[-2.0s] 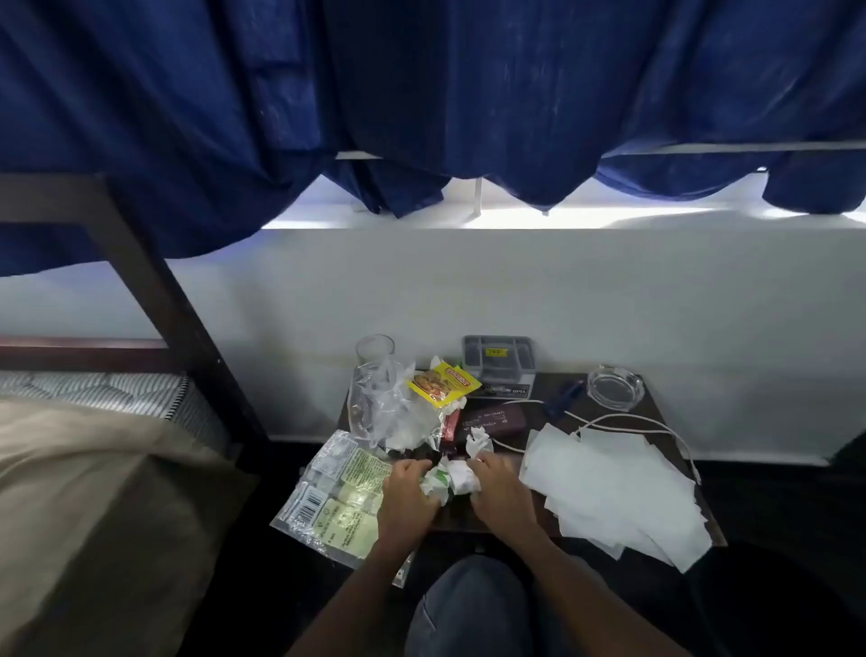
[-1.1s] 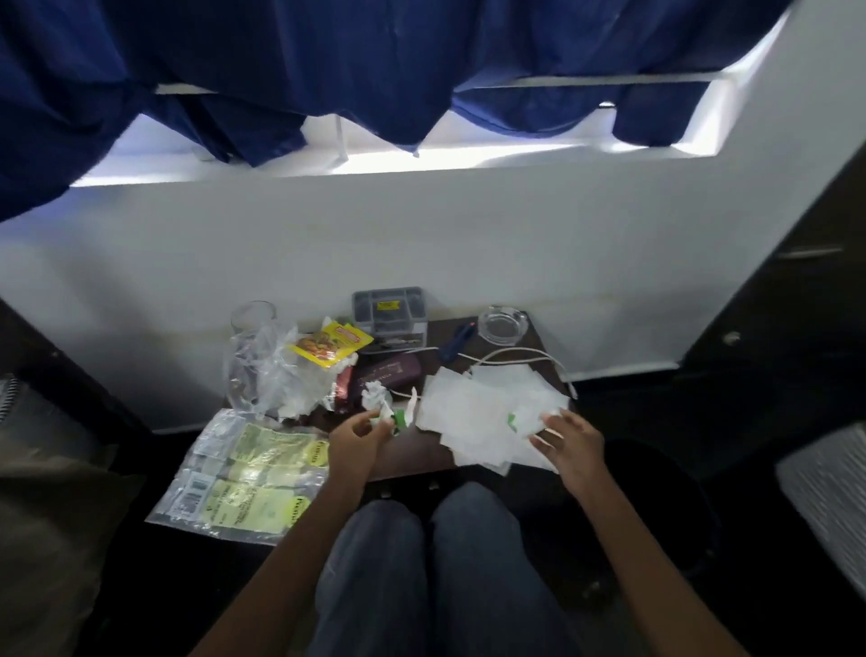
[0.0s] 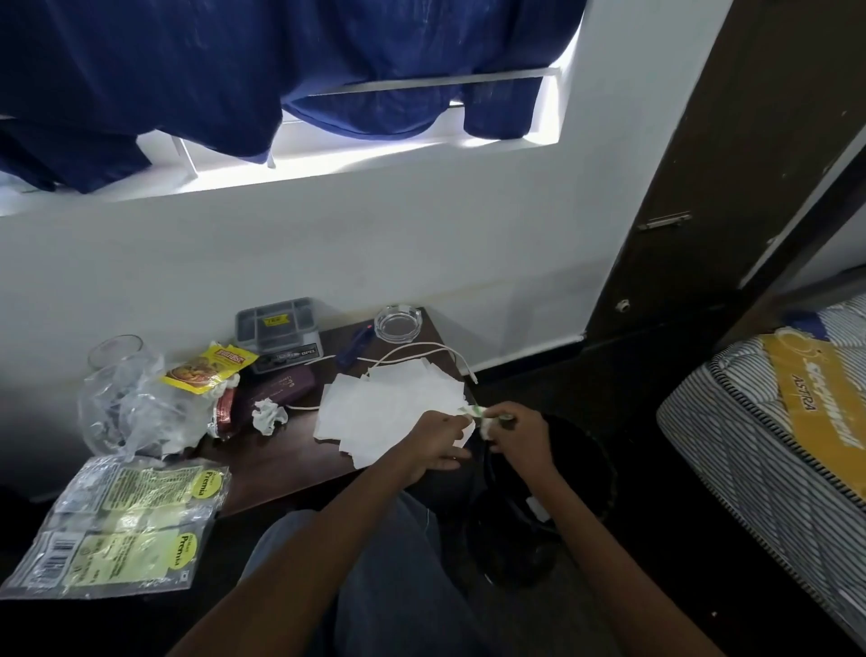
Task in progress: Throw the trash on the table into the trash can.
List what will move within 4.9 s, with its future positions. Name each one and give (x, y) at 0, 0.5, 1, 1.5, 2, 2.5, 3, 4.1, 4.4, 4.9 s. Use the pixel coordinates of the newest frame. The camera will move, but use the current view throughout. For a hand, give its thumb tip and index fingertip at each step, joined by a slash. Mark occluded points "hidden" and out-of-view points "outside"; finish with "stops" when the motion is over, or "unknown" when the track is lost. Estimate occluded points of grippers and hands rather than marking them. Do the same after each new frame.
clear plastic packet with yellow-green labels: (124, 526) (124, 526) (147, 523) (62, 546) (148, 433) (374, 417) (508, 449) (529, 468) stops
left hand: (469, 416)/(470, 424) (339, 424)/(351, 420) (122, 566)/(67, 617) outside (22, 506)/(21, 496) (324, 395)/(341, 405) (495, 415)/(501, 375) (345, 423)/(370, 414) (269, 456)/(286, 440) (219, 394)/(191, 375)
right hand: (494, 430)/(482, 420) (524, 439)/(518, 428) (361, 442)/(352, 442) (318, 454)/(310, 457) (284, 411)/(277, 399) (378, 395)/(370, 357) (507, 436)/(497, 418) (477, 404)/(471, 399) (415, 416)/(404, 414) (332, 439)/(318, 439)

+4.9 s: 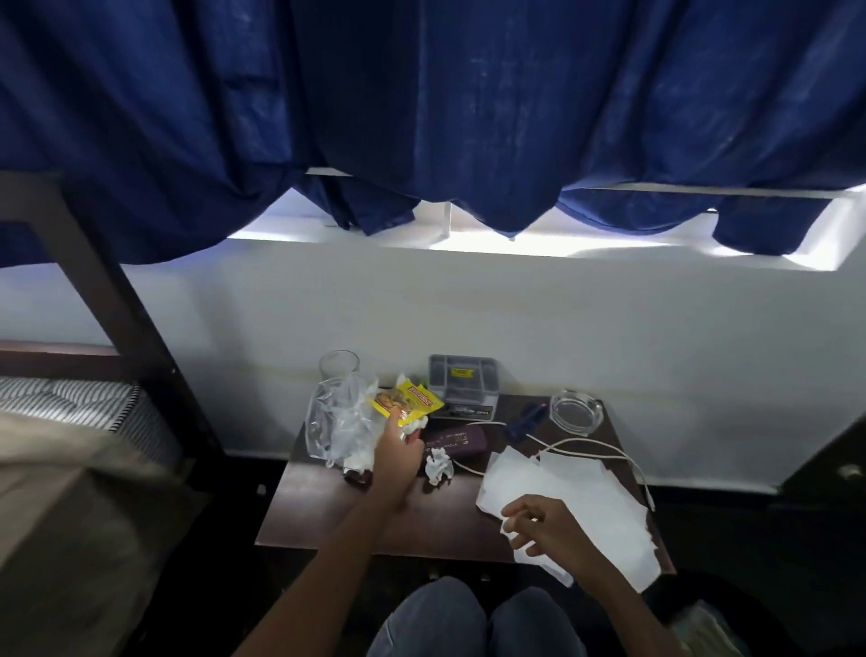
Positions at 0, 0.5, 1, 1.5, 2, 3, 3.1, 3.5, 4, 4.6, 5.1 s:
yellow spice packet: (407, 401) (408, 398) (373, 378) (434, 433) (616, 531) outside outside stops
crumpled white paper ball: (438, 466) (438, 466) (433, 462) (481, 507) (770, 626) hidden hidden hidden hidden hidden hidden
crumpled clear plastic bag: (346, 421) (346, 421) (346, 421) (346, 421) (346, 421) (346, 421) (346, 421) (346, 421) (346, 421) (348, 425) (315, 424)
left hand: (420, 435)/(398, 407) (404, 430)/(406, 405) (344, 416)/(363, 400) (396, 464)/(410, 451) (588, 552)/(594, 539) (631, 550)/(647, 547) (610, 539)/(627, 538) (498, 489)/(514, 486) (339, 474)/(345, 462) (341, 441)/(331, 423) (309, 449)/(295, 443)
right hand: (515, 525)/(503, 521) (465, 478)/(454, 459) (438, 488)/(432, 474) (480, 508)/(480, 514) (775, 639)/(766, 629) outside outside (666, 537)/(657, 533) (452, 478)/(442, 478) (421, 471)/(412, 468) (441, 471)/(432, 466)

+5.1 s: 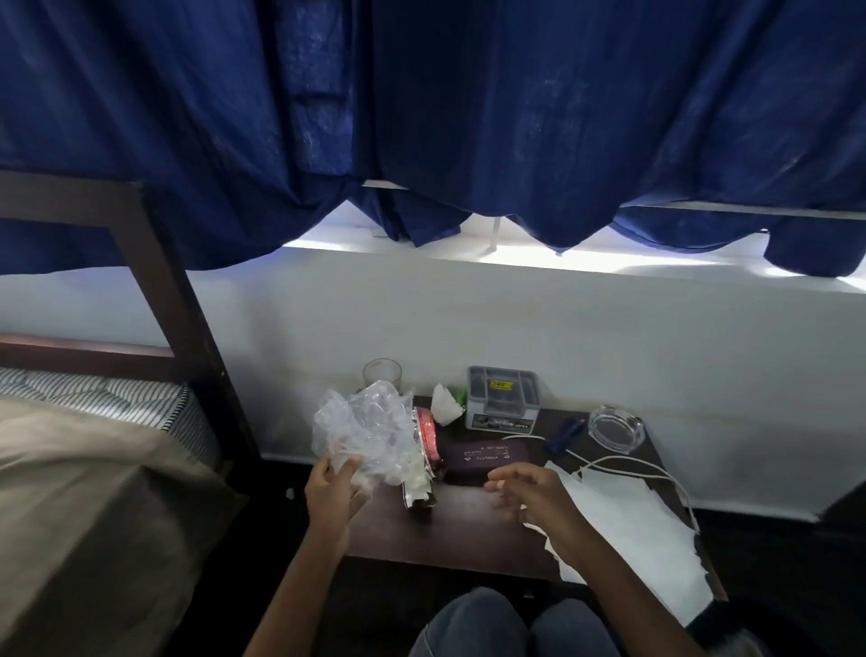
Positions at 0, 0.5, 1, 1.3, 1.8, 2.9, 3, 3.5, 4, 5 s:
crumpled clear plastic bag: (367, 432) (563, 456) (781, 592) outside outside outside stops
small white tissue wad: (415, 474) (415, 474) (415, 474) (415, 474) (415, 474) (415, 474) (415, 474) (422, 460) (417, 472) (364, 477)
left hand: (362, 456)/(345, 449) (544, 480)/(550, 473) (776, 597)/(781, 597) (750, 546)/(759, 543) (669, 510)/(680, 513) (432, 517)/(445, 506) (410, 520)/(424, 508) (420, 470)/(413, 444) (416, 470)/(413, 464) (363, 478)/(369, 480)
right hand: (496, 484)/(487, 479) (572, 501)/(588, 427) (789, 611)/(789, 598) outside outside (635, 526)/(625, 518) (600, 517)/(592, 513) (522, 519)/(511, 519) (516, 520)/(505, 519) (469, 474)/(459, 459)

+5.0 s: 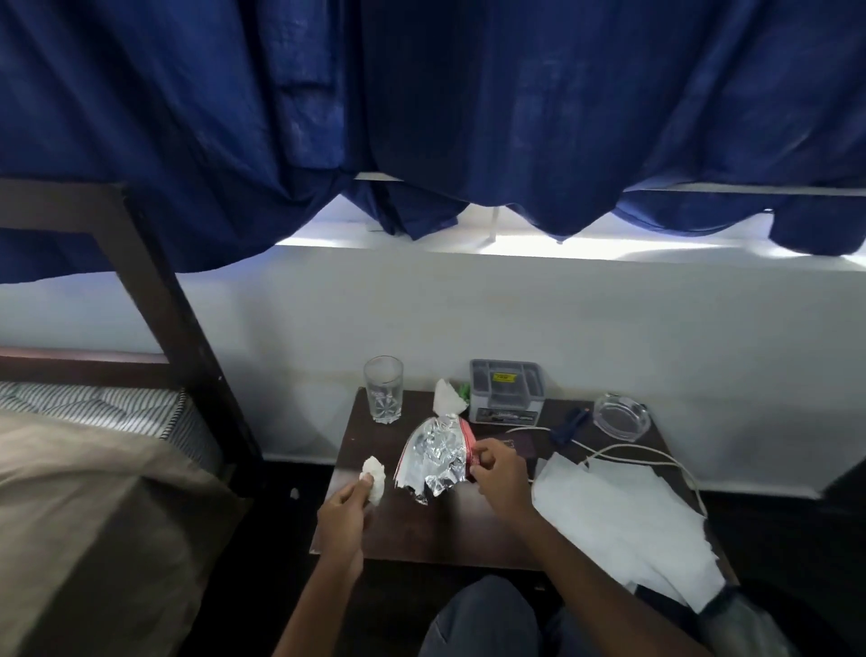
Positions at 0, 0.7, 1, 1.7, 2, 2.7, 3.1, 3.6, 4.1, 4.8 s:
small white tissue wad: (372, 478) (556, 475) (590, 494) (627, 519) (683, 547) outside stops
red and silver foil wrapper: (434, 455) (820, 552) (814, 651) outside outside stops
crumpled white and green paper: (451, 397) (451, 397) (451, 397) (451, 397) (451, 397) (451, 397) (451, 397) (451, 397) (449, 389) (638, 488)
left hand: (371, 480)/(377, 481) (566, 481)/(572, 480) (606, 502)/(620, 505) (656, 515)/(667, 520) (719, 547)/(714, 545) (668, 529)/(679, 529) (528, 480)/(547, 478) (473, 425)/(474, 412) (458, 418)/(460, 402) (645, 508)/(638, 504)
right hand: (479, 471)/(468, 456) (865, 619)/outside outside outside (757, 582)/(743, 545) outside (739, 526)/(724, 517) (586, 475)/(573, 470) (593, 471)/(579, 464) (683, 513)/(680, 492)

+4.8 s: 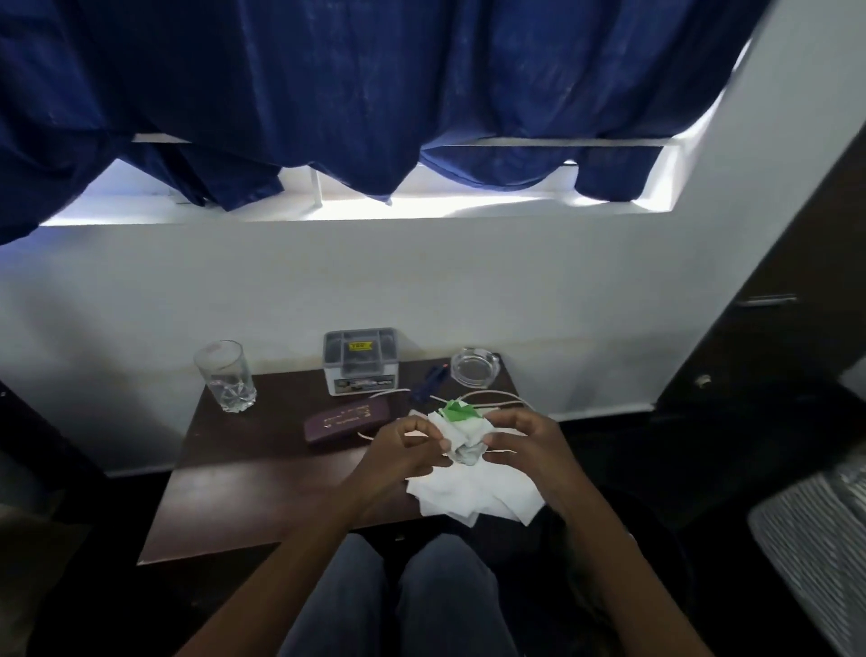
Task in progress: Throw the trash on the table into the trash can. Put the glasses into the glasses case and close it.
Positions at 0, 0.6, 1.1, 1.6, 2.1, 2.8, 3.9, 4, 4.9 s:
crumpled white and green paper: (459, 428) (643, 530) hidden hidden hidden hidden hidden hidden hidden
maroon glasses case: (346, 420) (346, 420) (346, 420) (348, 416) (327, 417) (291, 413) (288, 394) (289, 394) (310, 439)
left hand: (449, 444)/(441, 441) (479, 464)/(493, 472) (399, 444)/(416, 446) (323, 442)/(330, 422) (311, 416)/(304, 402) (300, 398)/(292, 400) (252, 399)/(252, 397) (253, 399)/(251, 397) (291, 426)/(285, 418)
right hand: (483, 442)/(482, 423) (672, 535)/(668, 522) (548, 457)/(540, 456) (380, 428)/(377, 407) (347, 429)/(335, 398) (301, 419)/(291, 406) (330, 391)/(326, 381) (331, 393)/(327, 381) (341, 395)/(356, 416)

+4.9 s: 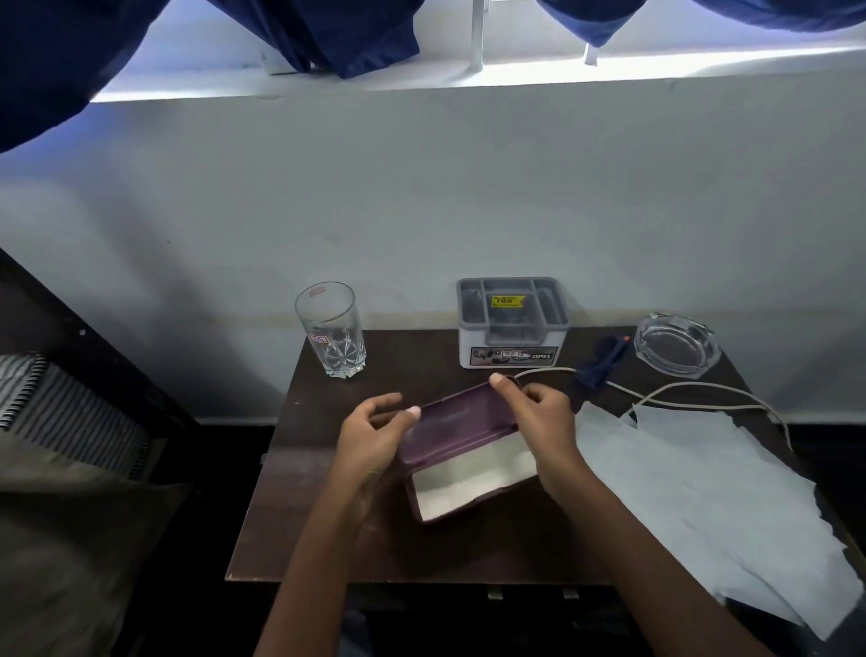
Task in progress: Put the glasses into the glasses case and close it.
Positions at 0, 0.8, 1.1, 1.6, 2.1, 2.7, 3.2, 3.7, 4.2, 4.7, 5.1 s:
maroon glasses case: (467, 451) (449, 487) (449, 489) (449, 489) (449, 489) (449, 489) (449, 489) (449, 489) (447, 480) (443, 470) (439, 397)
blue sunglasses: (601, 364) (601, 364) (602, 363) (612, 294) (446, 361) (464, 395) (444, 494) (449, 499) (455, 500) (447, 491) (439, 414)
left hand: (418, 412)/(408, 398) (387, 451)/(394, 428) (392, 435)/(390, 416) (417, 378)/(423, 354) (427, 365)/(454, 366) (431, 404)/(450, 376) (433, 506)/(432, 454) (427, 501)/(426, 485) (395, 466)/(386, 460) (382, 445)/(385, 464) (368, 370)/(387, 358)
right hand: (492, 373)/(518, 410) (516, 397)/(509, 401) (595, 385)/(595, 357) (599, 348)/(608, 309) (448, 427)/(429, 396) (497, 375)/(491, 373) (484, 461)/(476, 460) (489, 471)/(485, 471) (512, 444)/(505, 448) (515, 438)/(497, 444) (512, 402)/(489, 378)

